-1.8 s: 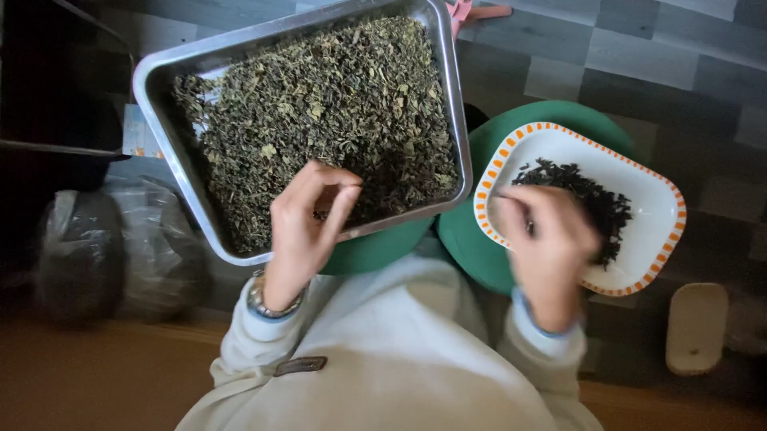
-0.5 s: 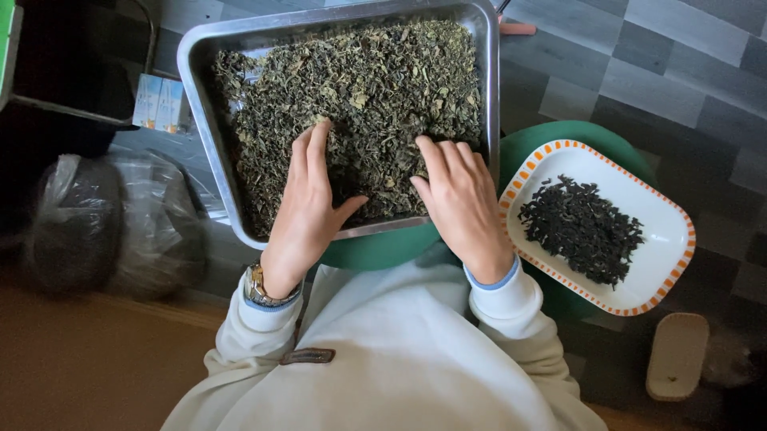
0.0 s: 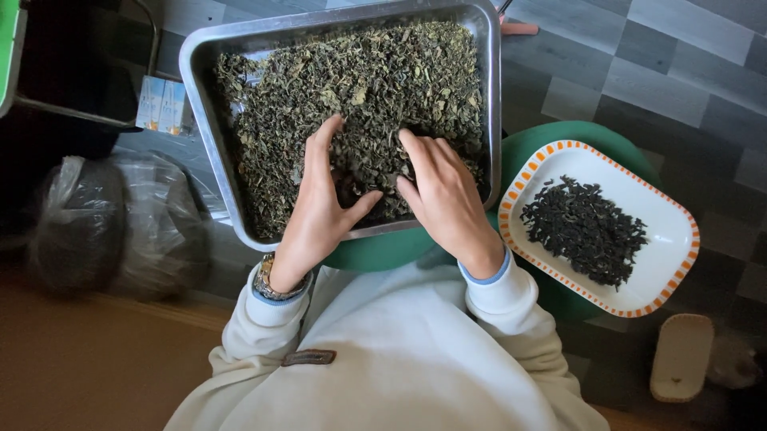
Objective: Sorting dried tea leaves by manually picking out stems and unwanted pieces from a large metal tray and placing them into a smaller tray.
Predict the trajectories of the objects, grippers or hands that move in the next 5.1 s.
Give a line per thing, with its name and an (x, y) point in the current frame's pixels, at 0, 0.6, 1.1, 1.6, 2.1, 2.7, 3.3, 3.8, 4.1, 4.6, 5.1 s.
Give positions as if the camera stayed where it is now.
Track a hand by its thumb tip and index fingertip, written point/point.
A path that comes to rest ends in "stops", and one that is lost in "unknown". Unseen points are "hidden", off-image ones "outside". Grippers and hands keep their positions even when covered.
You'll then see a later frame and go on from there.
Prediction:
left hand: (378, 191)/(337, 118) (365, 166)/(357, 112) (364, 166)/(367, 130) (368, 164)/(372, 134) (359, 158)/(364, 130) (338, 150)/(347, 139) (361, 170)/(348, 169) (354, 144)/(353, 131) (371, 124)/(392, 97) (388, 120)/(398, 110) (404, 124)/(437, 88)
right hand: (400, 175)/(401, 133) (398, 172)/(391, 129) (384, 185)/(394, 165) (395, 172)/(400, 163) (380, 185)/(381, 180) (387, 185)/(392, 179) (382, 184)/(390, 176) (383, 187)/(388, 185) (413, 192)/(421, 188) (618, 228)/(624, 233) (609, 230)/(614, 229)

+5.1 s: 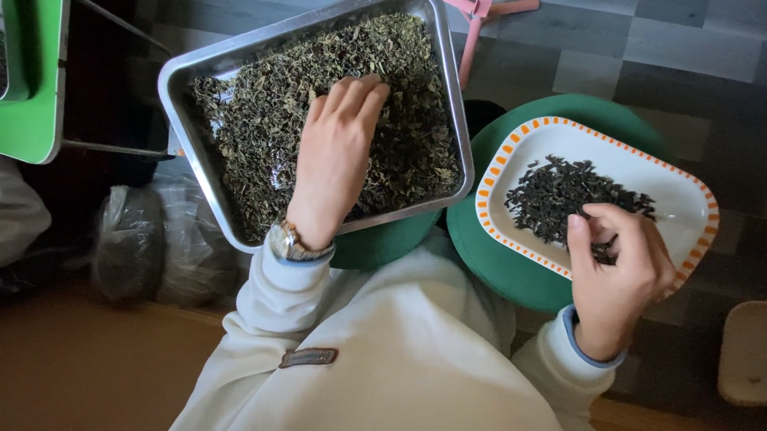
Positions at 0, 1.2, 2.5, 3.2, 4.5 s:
small dark tea stem: hidden (359, 179) (376, 182) (376, 188) (388, 176)
left hand: (357, 123)/(382, 84) (363, 184)/(352, 170) (375, 187)/(377, 178) (373, 189)/(377, 182) (296, 156)/(296, 154)
right hand: (585, 211)/(589, 210) (400, 194)/(393, 180) (383, 172)/(385, 178) (385, 184)/(383, 191) (394, 173)/(398, 182)

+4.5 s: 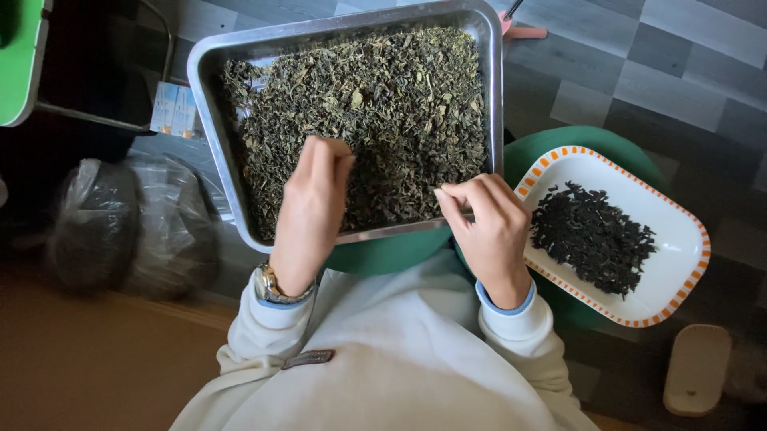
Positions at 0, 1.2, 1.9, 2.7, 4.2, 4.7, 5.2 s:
left hand: (343, 158)/(345, 156) (400, 193)/(412, 176) (430, 213)/(437, 196) (360, 209)/(329, 150) (371, 170)/(354, 124) (324, 150)/(352, 119) (324, 158)/(362, 114)
right hand: (442, 185)/(447, 195) (417, 197)/(412, 162) (442, 195)/(424, 185) (594, 204)/(591, 200) (384, 193)/(393, 132) (400, 185)/(410, 143) (389, 185)/(390, 158)

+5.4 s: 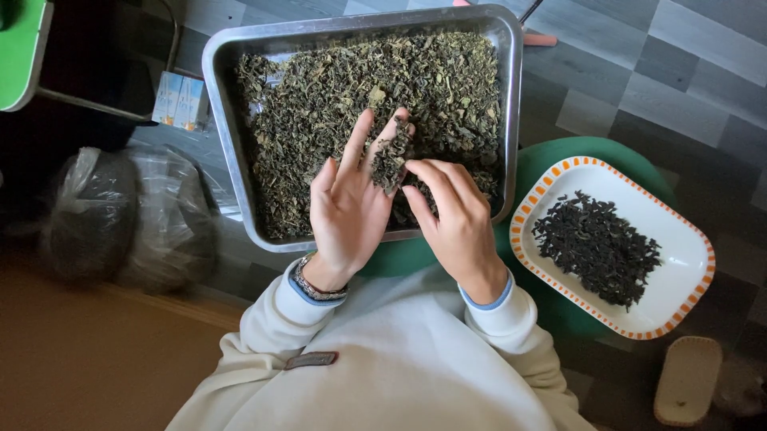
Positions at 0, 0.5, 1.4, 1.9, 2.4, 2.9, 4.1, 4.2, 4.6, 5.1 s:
left hand: (329, 163)/(372, 110) (326, 165)/(374, 110) (340, 158)/(339, 112) (365, 169)/(354, 161) (411, 189)/(403, 180) (393, 177)/(386, 177) (372, 167)/(369, 168) (390, 180)/(381, 171) (389, 182)/(384, 177) (386, 182)/(380, 179)
right hand: (406, 184)/(408, 160) (404, 179)/(407, 170) (516, 215)/(524, 216) (639, 258)/(647, 267) (523, 230)/(535, 228) (439, 196)/(447, 185) (454, 180)/(456, 183) (457, 181)/(458, 184) (466, 188)/(469, 183) (618, 229)/(615, 229)

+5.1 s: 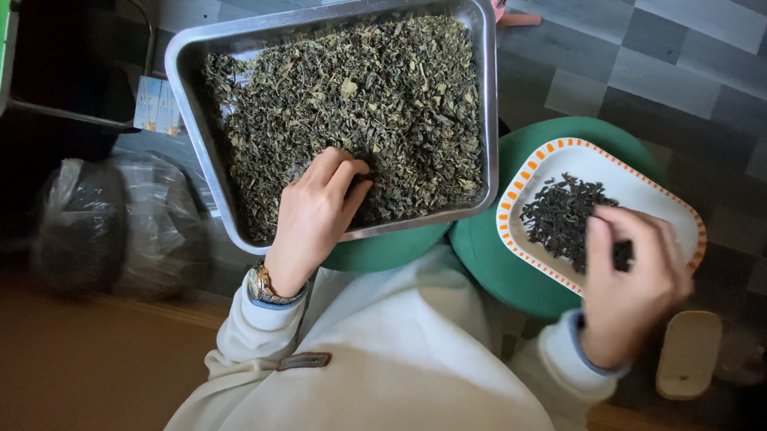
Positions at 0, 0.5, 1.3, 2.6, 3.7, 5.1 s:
small dark tea piece: (368, 176) (371, 175) (382, 178) (395, 199) hidden hidden
left hand: (366, 177)/(359, 174) (367, 176)/(358, 170) (372, 176)/(372, 174) (391, 194)/(394, 197) (329, 219)/(306, 158) (351, 168)/(331, 103)
right hand: (605, 211)/(602, 211) (555, 210)/(559, 204) (384, 178)/(394, 182) (400, 198)/(395, 196) (416, 206)/(420, 159) (386, 183)/(382, 140)

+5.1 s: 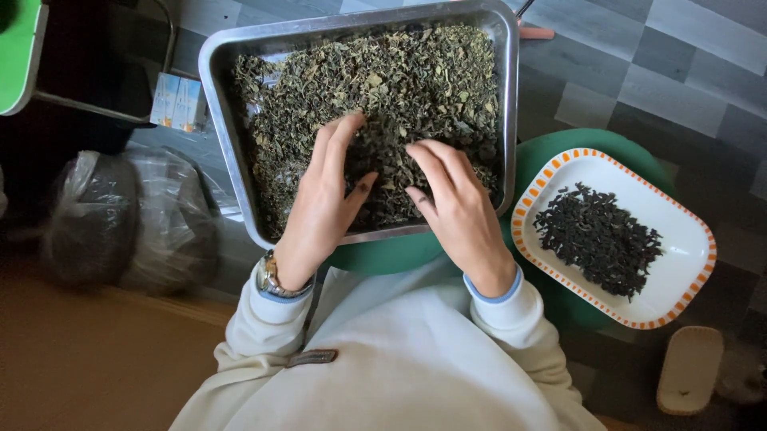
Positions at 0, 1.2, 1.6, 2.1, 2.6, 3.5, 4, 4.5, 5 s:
dark twisted tea stem: hidden hidden (388, 176) (395, 178) (401, 183) (399, 198) (405, 217) (407, 216) (409, 205)
left hand: (373, 172)/(360, 109) (361, 163)/(367, 171) (384, 181)/(374, 175) (385, 181)/(382, 175) (389, 181)/(391, 177) (399, 199)/(401, 194) (407, 222)/(410, 214) (404, 216)/(411, 205) (404, 211)/(408, 198)
right hand: (406, 187)/(405, 146) (404, 176)/(405, 176) (395, 182)/(397, 170) (398, 181)/(401, 172) (403, 183)/(408, 176) (408, 195)/(400, 189) (409, 214)/(406, 211) (409, 211)/(407, 208) (422, 200)/(417, 202)

